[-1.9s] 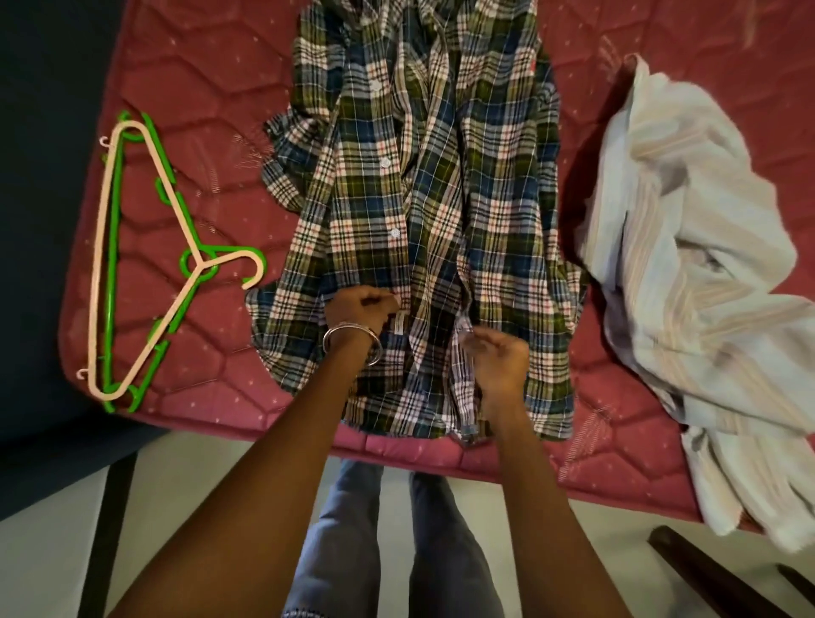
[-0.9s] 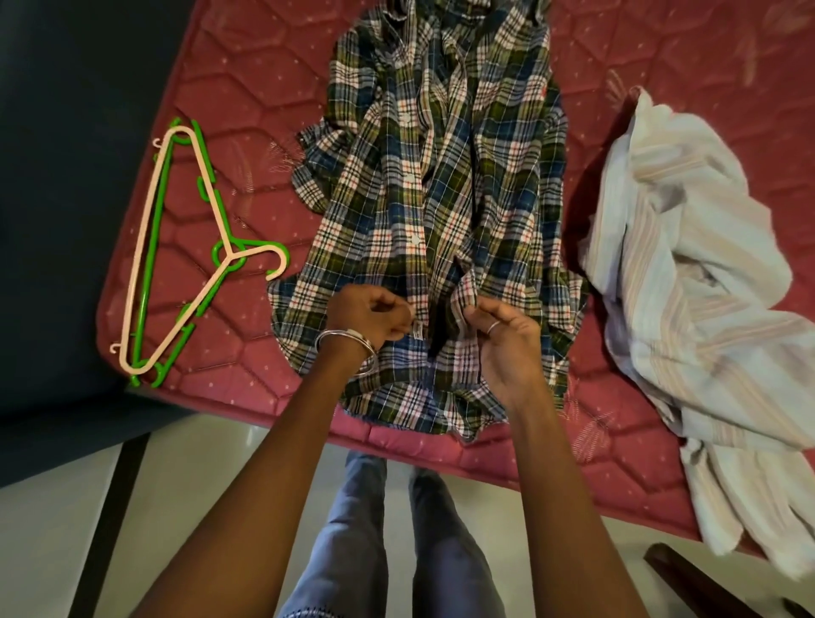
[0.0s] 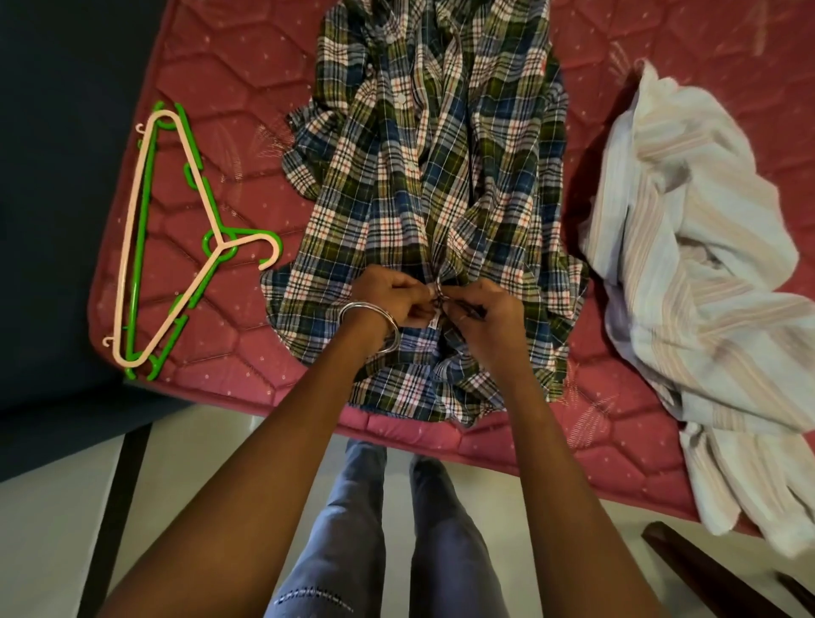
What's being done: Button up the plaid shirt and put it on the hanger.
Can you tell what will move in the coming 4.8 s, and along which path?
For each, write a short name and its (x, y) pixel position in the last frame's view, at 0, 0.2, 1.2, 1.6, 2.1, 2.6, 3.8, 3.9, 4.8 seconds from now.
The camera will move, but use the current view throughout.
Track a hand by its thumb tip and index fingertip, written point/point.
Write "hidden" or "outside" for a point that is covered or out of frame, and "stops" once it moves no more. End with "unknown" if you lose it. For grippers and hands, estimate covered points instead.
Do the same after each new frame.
green and blue plaid shirt: (433, 198) (433, 196) (432, 197) (433, 198) (436, 200) (429, 247) (426, 248) (427, 251) (431, 242)
left hand: (429, 293)/(428, 298) (428, 289)/(427, 294) (420, 288)/(410, 275) (426, 305)/(411, 277) (356, 346)/(361, 327) (312, 409)/(305, 398) (366, 456)/(366, 448) (372, 429)/(372, 425) (402, 294)/(393, 295)
right hand: (450, 303)/(444, 286) (446, 301)/(436, 304) (430, 298)/(433, 302) (456, 304)/(463, 292) (587, 300)/(571, 288) (552, 397)/(545, 367) (411, 484)/(414, 489) (428, 431)/(432, 430) (444, 316)/(451, 319)

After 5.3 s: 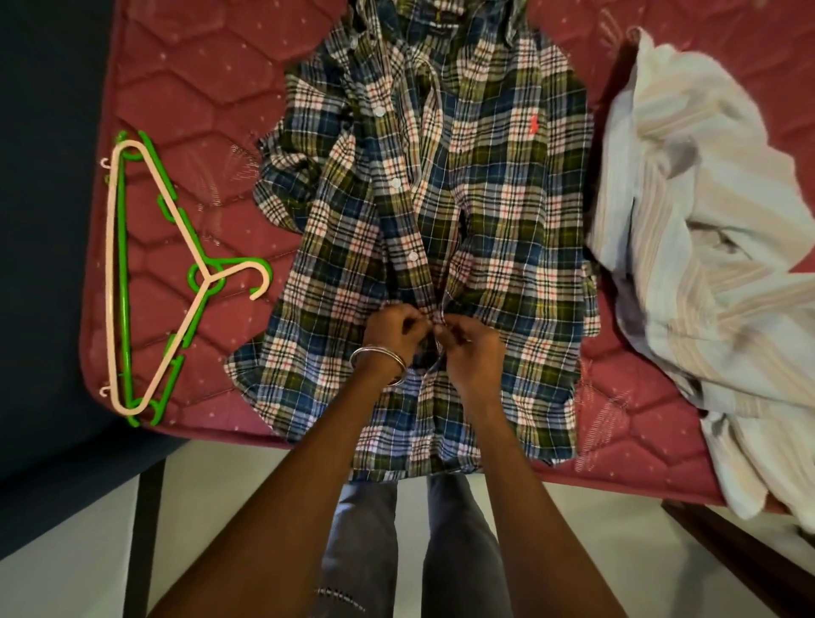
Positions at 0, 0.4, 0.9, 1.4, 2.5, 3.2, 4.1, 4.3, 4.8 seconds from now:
green and blue plaid shirt: (430, 248) (431, 245) (432, 249) (430, 249) (428, 239) (432, 241) (426, 240) (428, 240) (429, 232)
left hand: (426, 322)/(422, 326) (435, 310)/(430, 317) (430, 301)/(425, 316) (420, 307)/(402, 309) (427, 253)/(422, 255) (437, 242)/(434, 255) (430, 248)/(431, 258) (432, 247)/(434, 255) (434, 240)/(437, 253)
right hand: (439, 326)/(442, 318) (451, 322)/(447, 311) (431, 313)/(432, 307) (443, 321)/(437, 317) (441, 248)/(448, 241) (461, 249)/(465, 208) (474, 241)/(467, 224) (464, 245)/(463, 226) (433, 249)/(460, 202)

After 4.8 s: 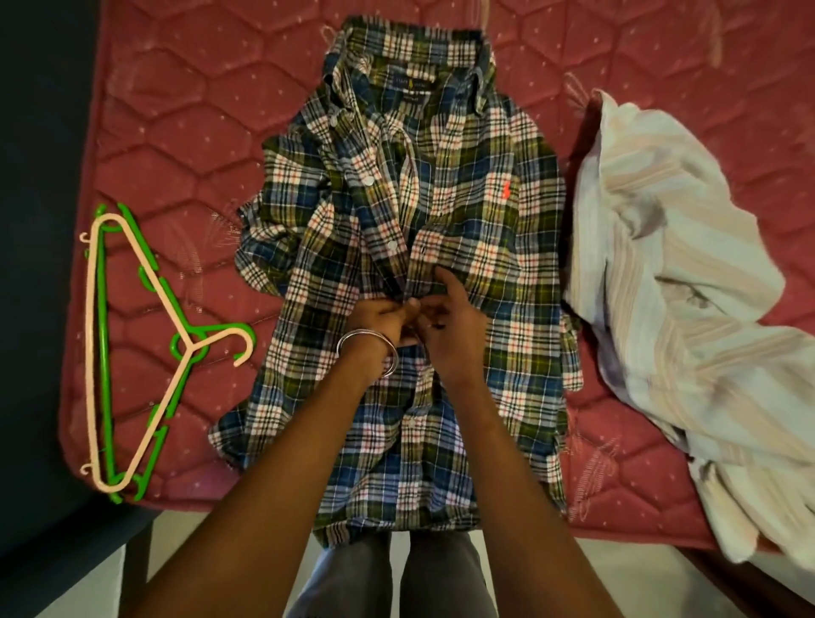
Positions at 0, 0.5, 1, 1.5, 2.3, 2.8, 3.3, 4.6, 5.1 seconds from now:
left hand: (415, 303)/(419, 316) (412, 289)/(416, 307) (384, 270)/(376, 291) (400, 242)/(391, 244) (411, 249)/(407, 253) (414, 245)/(412, 253) (405, 238)/(411, 256) (393, 193)/(392, 193) (382, 200)/(379, 203)
right hand: (415, 313)/(439, 265) (428, 303)/(435, 278) (426, 284)/(428, 270) (419, 246)/(445, 263) (424, 248)/(425, 261) (431, 251)/(430, 247) (419, 251)/(415, 252) (429, 213)/(431, 206) (403, 216)/(428, 222)

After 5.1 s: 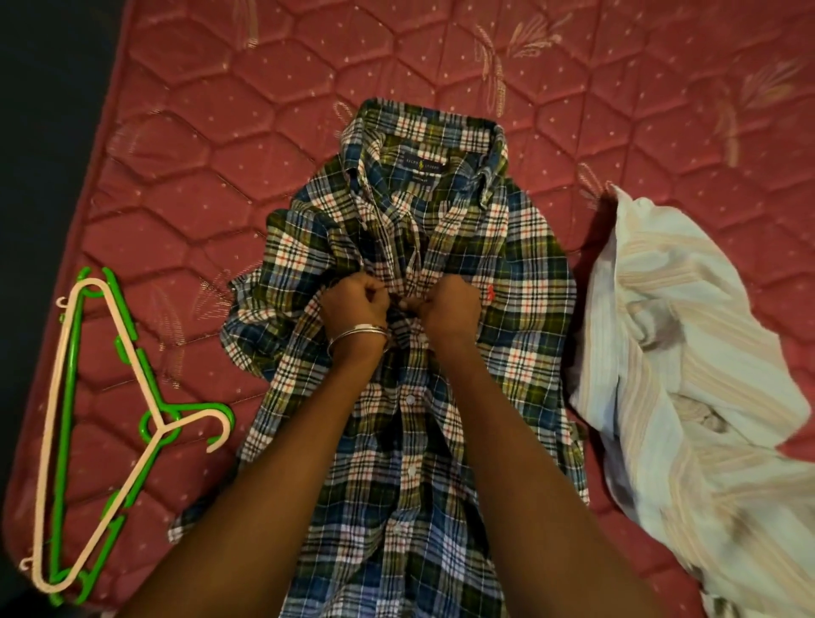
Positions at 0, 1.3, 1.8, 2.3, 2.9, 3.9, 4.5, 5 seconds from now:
green and blue plaid shirt: (407, 389) (413, 392) (419, 391) (415, 386) (419, 411) (405, 476) (395, 474) (395, 474)
peach plastic hanger: (102, 431) (102, 431) (102, 431) (102, 431) (102, 431) (102, 431) (108, 428) outside
left hand: (382, 285)/(379, 287) (413, 278)/(407, 280) (414, 282)/(394, 246) (383, 295)/(342, 270) (323, 441)/(285, 388) (354, 430)/(349, 385) (140, 488)/(134, 485) outside
right hand: (403, 299)/(429, 310) (411, 299)/(414, 295) (421, 288)/(424, 297) (484, 303)/(481, 288) (548, 425)/(539, 418) (455, 403)/(479, 379) (230, 410)/(225, 401) (12, 371)/(29, 278)

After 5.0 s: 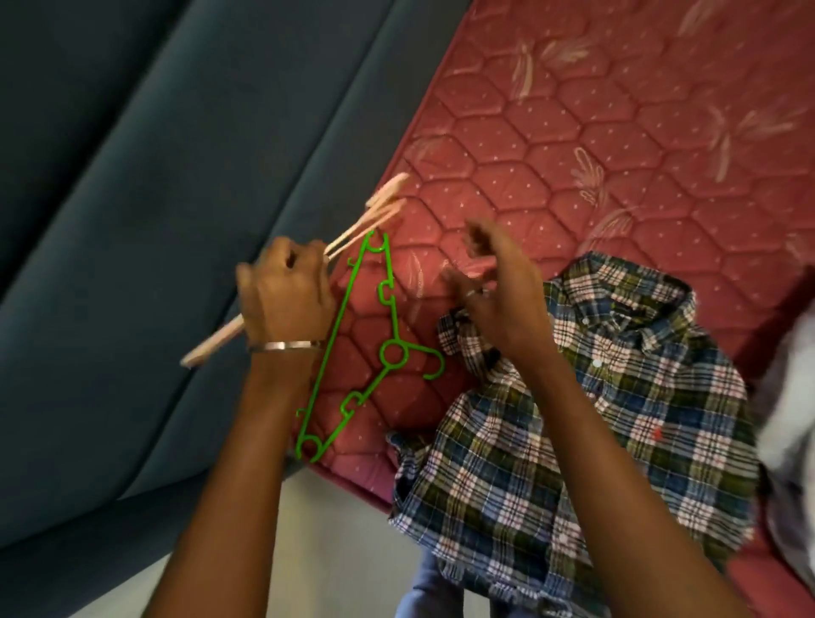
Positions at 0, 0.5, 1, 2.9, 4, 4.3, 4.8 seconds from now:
green and blue plaid shirt: (586, 440) (586, 440) (611, 434) (614, 419) (606, 410) stops
peach plastic hanger: (306, 270) (643, 175) (779, 182) (724, 307) (666, 277) (674, 271) (663, 273)
left hand: (317, 260)/(317, 256) (694, 164)/(687, 172) (625, 283)/(576, 280) (568, 227)/(563, 215) (616, 266)/(617, 248) (630, 242)/(611, 242) (609, 237)/(590, 230)
right hand: (445, 273)/(470, 223) (736, 247)/(758, 232) outside (753, 265)/(772, 244) (676, 245)/(742, 230) (729, 303)/(747, 270) (720, 333)/(728, 322)

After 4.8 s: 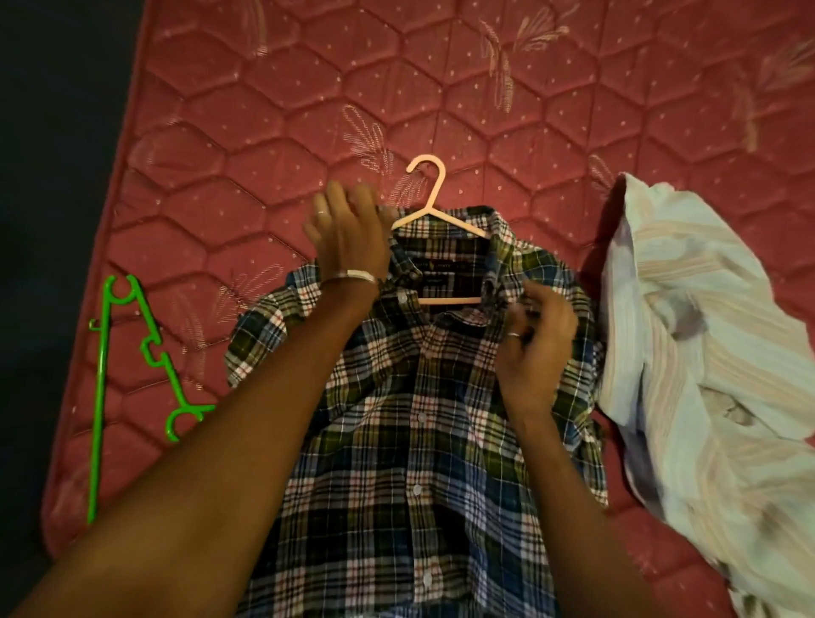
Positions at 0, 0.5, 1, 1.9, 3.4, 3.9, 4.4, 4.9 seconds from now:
green and blue plaid shirt: (420, 427) (418, 435) (417, 450) (417, 438) stops
peach plastic hanger: (433, 252) (437, 282) stops
left hand: (382, 216)/(361, 212) (383, 442)/(395, 393) (405, 423)/(384, 433) (424, 351)/(423, 354) (433, 344)/(426, 348) (419, 339)/(415, 337) (420, 338)/(406, 332) (405, 303)/(415, 279)
right hand: (518, 302)/(525, 286) (468, 428)/(466, 408) (461, 445)/(481, 462) (438, 355)/(438, 362) (426, 364)/(428, 358) (426, 359)/(430, 359) (440, 352)/(431, 353) (464, 314)/(474, 307)

